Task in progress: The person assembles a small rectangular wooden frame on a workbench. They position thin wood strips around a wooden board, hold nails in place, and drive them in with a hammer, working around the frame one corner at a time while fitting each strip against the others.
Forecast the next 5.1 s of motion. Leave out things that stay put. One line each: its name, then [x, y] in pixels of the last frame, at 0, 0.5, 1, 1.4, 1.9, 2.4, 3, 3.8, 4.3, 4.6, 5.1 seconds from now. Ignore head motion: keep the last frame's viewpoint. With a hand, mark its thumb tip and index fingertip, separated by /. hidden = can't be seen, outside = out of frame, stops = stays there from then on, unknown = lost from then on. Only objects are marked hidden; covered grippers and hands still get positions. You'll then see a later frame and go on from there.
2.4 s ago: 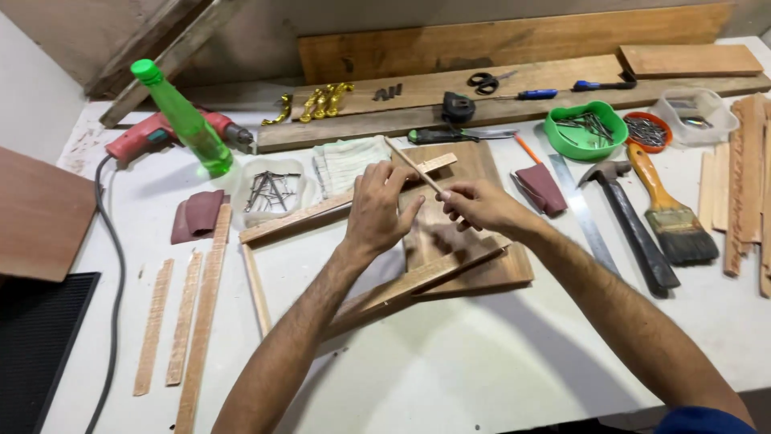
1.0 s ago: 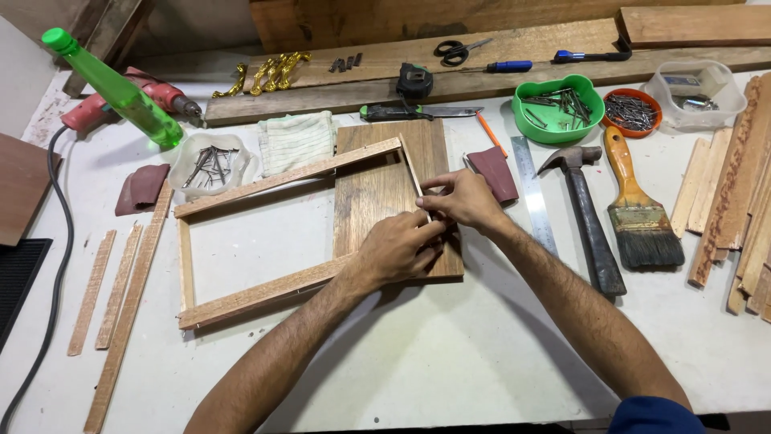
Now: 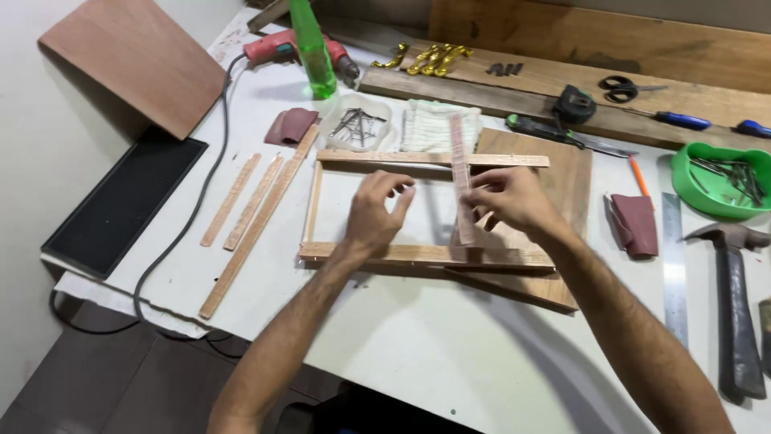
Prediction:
rectangular wooden frame: [431, 158] [431, 158] [431, 158] [431, 158] [424, 152] [425, 151] [414, 151] [413, 150] [407, 149] [403, 147] [396, 142]
pale short wood strip: [461, 181] [308, 208] [294, 214] [293, 210] [292, 200] [298, 203] [301, 204] [304, 200] [304, 200] [306, 198] [314, 198]
left hand: [413, 191]/[411, 184] [284, 192]/[285, 179] [293, 197]/[294, 193] [286, 193]/[287, 185] [286, 181]/[296, 175] [284, 185]/[289, 163] [288, 184]/[302, 176] [296, 181]/[308, 177] stops
right hand: [469, 196]/[467, 192] [312, 218]/[316, 224] [287, 211]/[308, 215] [294, 203]/[311, 206] [297, 187]/[305, 185] [307, 188]/[311, 184] [304, 186]/[301, 187] [308, 186]/[305, 183] [310, 186]/[305, 182] [313, 186]/[308, 180] [320, 185]/[315, 180]

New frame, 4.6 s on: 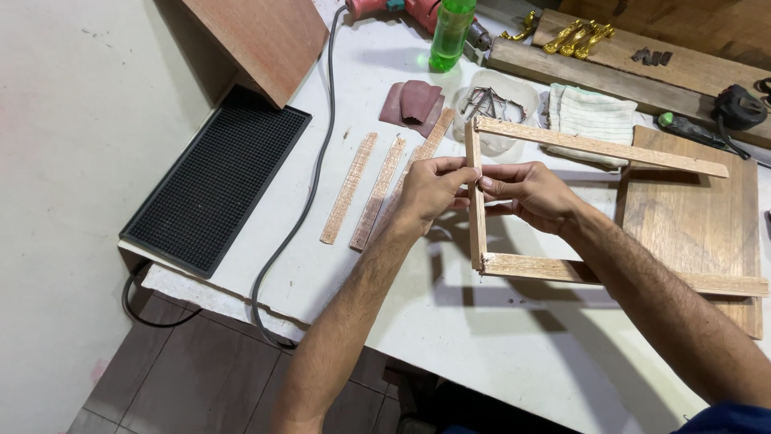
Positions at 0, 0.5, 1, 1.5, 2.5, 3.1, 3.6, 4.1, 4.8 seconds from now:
pale short wood strip: [475, 197] [485, 197] [487, 196] [491, 201] [496, 203] [356, 182] [348, 184] [387, 165] [401, 155]
speckled short wood strip: [378, 193] [378, 193] [378, 193] [378, 193] [378, 193] [378, 193] [374, 179] [415, 141] [416, 151]
left hand: [475, 174]/[473, 169] [485, 175]/[478, 165] [487, 178]/[482, 165] [491, 185]/[485, 170] [497, 187]/[488, 173] [356, 162]/[353, 150] [348, 166]/[340, 153] [385, 146]/[390, 140] [403, 135]/[402, 132]
right hand: [488, 183]/[472, 174] [497, 183]/[481, 174] [500, 184]/[481, 175] [500, 188]/[484, 178] [509, 192]/[494, 181] [427, 177]/[422, 170] [394, 165]/[389, 158] [421, 136]/[419, 135] [423, 149]/[414, 141]

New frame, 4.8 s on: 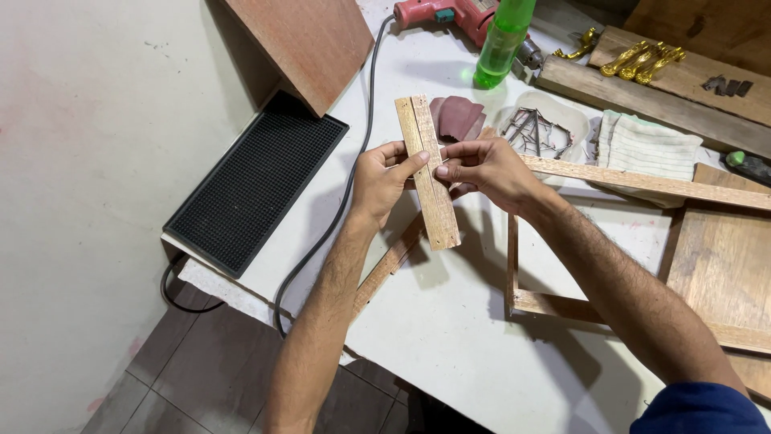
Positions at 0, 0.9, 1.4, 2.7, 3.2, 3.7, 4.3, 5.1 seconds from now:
rectangular wooden frame: [657, 184] [657, 184] [657, 184] [682, 202] [652, 190] [676, 192] [651, 192] [651, 192]
pale short wood strip: [420, 175] [426, 174] [426, 181] [395, 201] stops
speckled short wood strip: [437, 171] [444, 170] [451, 175] outside outside outside outside [543, 196]
left hand: [424, 155]/[425, 149] [434, 173]/[432, 163] [435, 168]/[433, 158] outside outside outside outside [505, 223]/[497, 204]
right hand: [444, 170]/[437, 159] [450, 182]/[442, 165] [456, 183]/[447, 168] outside outside outside outside [572, 223]/[569, 208]

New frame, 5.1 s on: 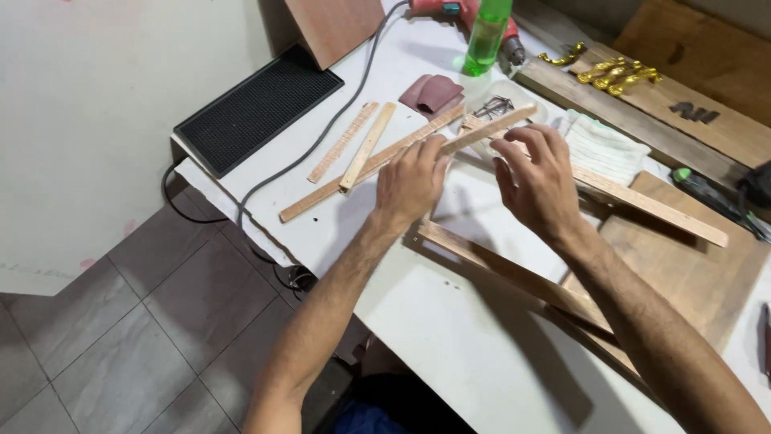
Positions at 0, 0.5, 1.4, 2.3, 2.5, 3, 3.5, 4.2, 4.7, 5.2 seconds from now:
rectangular wooden frame: [593, 178] [593, 178] [593, 178] [593, 178] [593, 178] [593, 178] [612, 183] [614, 182] [599, 180] [585, 178]
pale short wood strip: [367, 147] [379, 148] [389, 132] [405, 146] stops
speckled short wood strip: [472, 135] [325, 108] [359, 121] [543, 128] [625, 176] outside outside outside outside outside
left hand: [446, 163]/[442, 144] [308, 134]/[303, 120] [326, 140]/[330, 135] [477, 159]/[485, 137] [568, 193]/[574, 174] outside outside [760, 418]/[765, 400] outside outside
right hand: [493, 163]/[491, 149] [383, 162]/[358, 151] [379, 139]/[371, 128] [549, 131]/[542, 131] [660, 177]/[661, 164] outside outside outside outside outside

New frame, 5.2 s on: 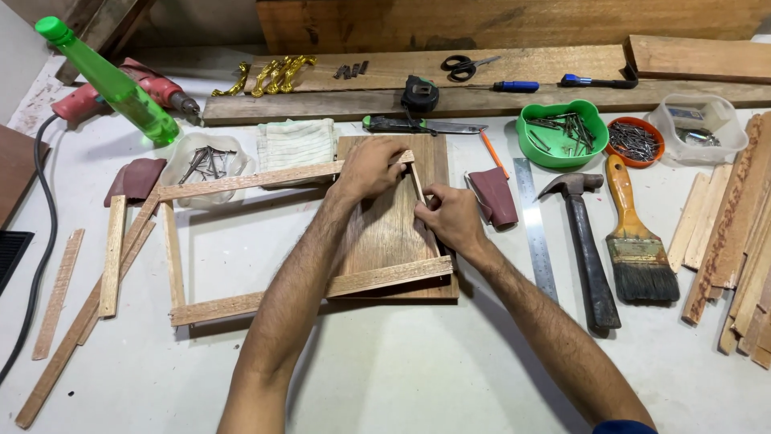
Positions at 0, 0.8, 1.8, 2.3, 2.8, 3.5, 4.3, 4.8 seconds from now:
rectangular wooden frame: [287, 175] [289, 180] [294, 190] [296, 194] [298, 196] [299, 194] [295, 185] [295, 185]
left hand: [405, 167]/[405, 150] [410, 156]/[414, 153] [414, 158]/[414, 157] [413, 158]/[412, 157] [413, 156]/[413, 156] [409, 152]/[416, 139] [610, 137]/[611, 132] [632, 133]/[636, 126]
right hand: [418, 202]/[423, 195] [420, 205]/[426, 208] [412, 193]/[419, 180] [412, 180]/[415, 176] [413, 173]/[413, 169] [408, 176]/[415, 169] [637, 132]/[636, 127] [652, 140]/[645, 134]

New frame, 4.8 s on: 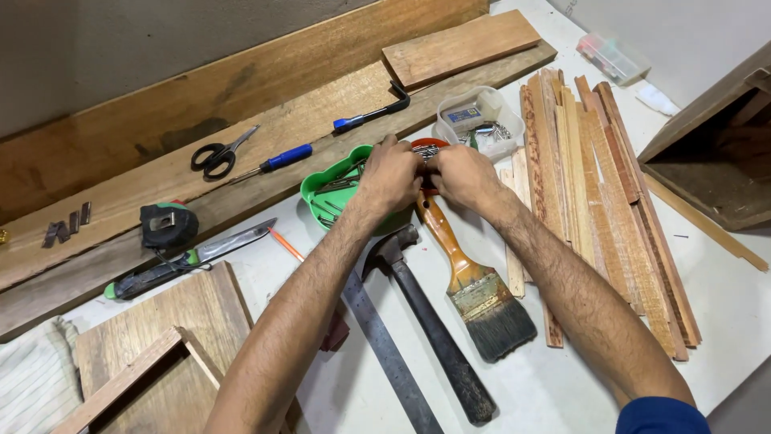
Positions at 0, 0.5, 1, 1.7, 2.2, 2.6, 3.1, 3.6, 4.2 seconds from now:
rectangular wooden frame: [84, 412] [84, 412] [84, 412] [84, 412] [84, 412] [91, 423] [94, 424] outside outside
speckled short wood strip: [229, 392] [229, 392] [229, 392] [229, 392] [229, 392] [229, 392] [249, 395] [245, 401] [246, 400]
claw hammer with black handle: [431, 323] [431, 323] [431, 323] [431, 323] [429, 315] [288, 406] [256, 380] [244, 384] [242, 381]
small metal nail: hidden hidden [432, 165] [271, 293] [167, 345] [169, 343] [168, 345] [166, 351] [161, 359]
left hand: [417, 182]/[417, 172] [418, 181]/[418, 174] [430, 169]/[431, 159] [271, 299]/[270, 292] [163, 348]/[161, 343] [166, 346]/[164, 339] [172, 350]/[165, 341] [167, 354]/[162, 344] [159, 360]/[157, 350]
right hand: [437, 182]/[430, 175] [443, 180]/[442, 173] [442, 161]/[441, 157] [324, 301]/[338, 290] [387, 265]/[408, 253] [221, 341]/[254, 347] [203, 348]/[209, 327] [199, 355]/[203, 333] [193, 362]/[200, 337]

